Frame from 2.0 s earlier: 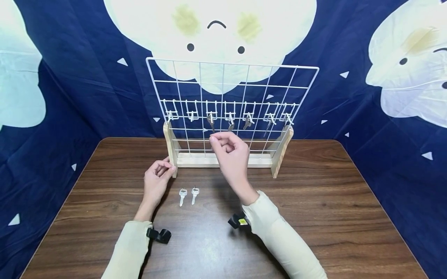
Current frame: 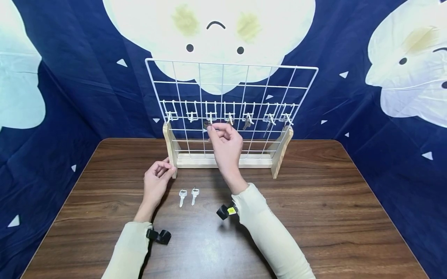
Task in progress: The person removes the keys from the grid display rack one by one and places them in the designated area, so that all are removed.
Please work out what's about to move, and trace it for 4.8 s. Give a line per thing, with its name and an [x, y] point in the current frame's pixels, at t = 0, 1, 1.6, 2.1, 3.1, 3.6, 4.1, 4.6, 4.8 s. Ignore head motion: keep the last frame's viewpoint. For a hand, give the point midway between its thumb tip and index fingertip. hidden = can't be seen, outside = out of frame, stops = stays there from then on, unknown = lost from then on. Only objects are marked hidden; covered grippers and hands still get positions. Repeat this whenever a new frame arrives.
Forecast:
silver key with ring: [206, 125] [206, 129] [207, 133] [207, 141] [211, 162] [212, 168] [209, 176] [207, 182] [206, 185]
right hand: [202, 127] [201, 128] [202, 132] [202, 140] [205, 154] [207, 161] [204, 169] [202, 176] [202, 179]

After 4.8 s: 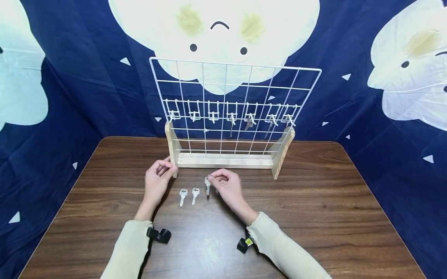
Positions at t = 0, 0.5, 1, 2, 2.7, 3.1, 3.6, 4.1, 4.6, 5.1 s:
silver key with ring: [207, 184] [206, 189] [206, 191] [206, 194] stops
right hand: [203, 179] [202, 184] [201, 187] [200, 188] [201, 189] [202, 189] [200, 190] [200, 189] [202, 182] [206, 171]

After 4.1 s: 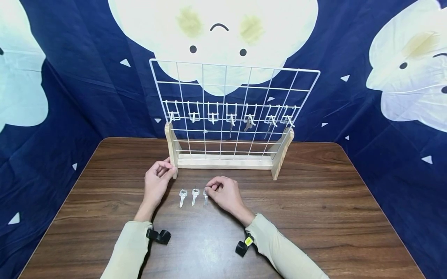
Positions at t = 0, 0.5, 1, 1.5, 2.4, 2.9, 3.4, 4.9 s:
right hand: [200, 189] [202, 183] [206, 172] [215, 159] [229, 132] [222, 126] [223, 125] [225, 130]

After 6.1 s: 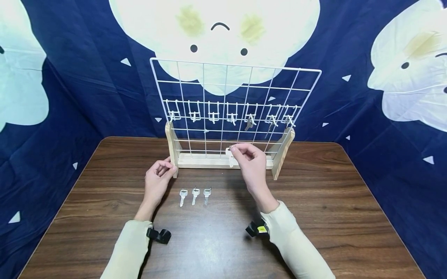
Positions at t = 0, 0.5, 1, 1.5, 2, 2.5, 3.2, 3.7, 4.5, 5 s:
silver key with ring: [229, 156] [228, 165] [225, 172] [223, 179] [220, 185] [219, 189] [218, 193] stops
right hand: [226, 148] [224, 158] [222, 165] [219, 173] [217, 180] [215, 184] [214, 188] [213, 188] [214, 187] [216, 184]

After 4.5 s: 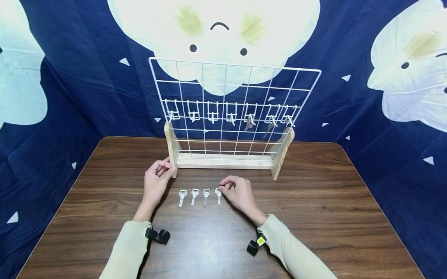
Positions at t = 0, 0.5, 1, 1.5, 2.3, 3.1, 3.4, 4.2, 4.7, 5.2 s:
silver key with ring: [249, 125] [249, 125] [249, 125] [249, 125] [249, 125] [249, 125] [247, 126] [251, 132] stops
right hand: [214, 188] [216, 185] [218, 180] [221, 172] [238, 149] [245, 125] [244, 125] [249, 127] [247, 125] [245, 125]

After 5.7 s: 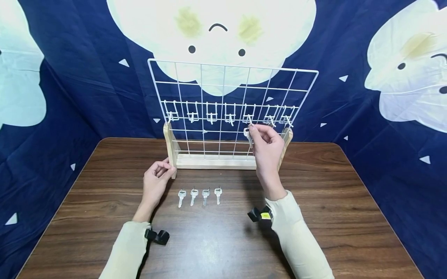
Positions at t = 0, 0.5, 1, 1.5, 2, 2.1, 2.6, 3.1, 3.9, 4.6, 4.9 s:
silver key with ring: [248, 136] [247, 139] [244, 151] [241, 163] [237, 174] [236, 176] [230, 185] [229, 191] [229, 195] stops
right hand: [245, 127] [244, 131] [241, 144] [238, 156] [234, 167] [233, 170] [227, 179] [227, 186] stops

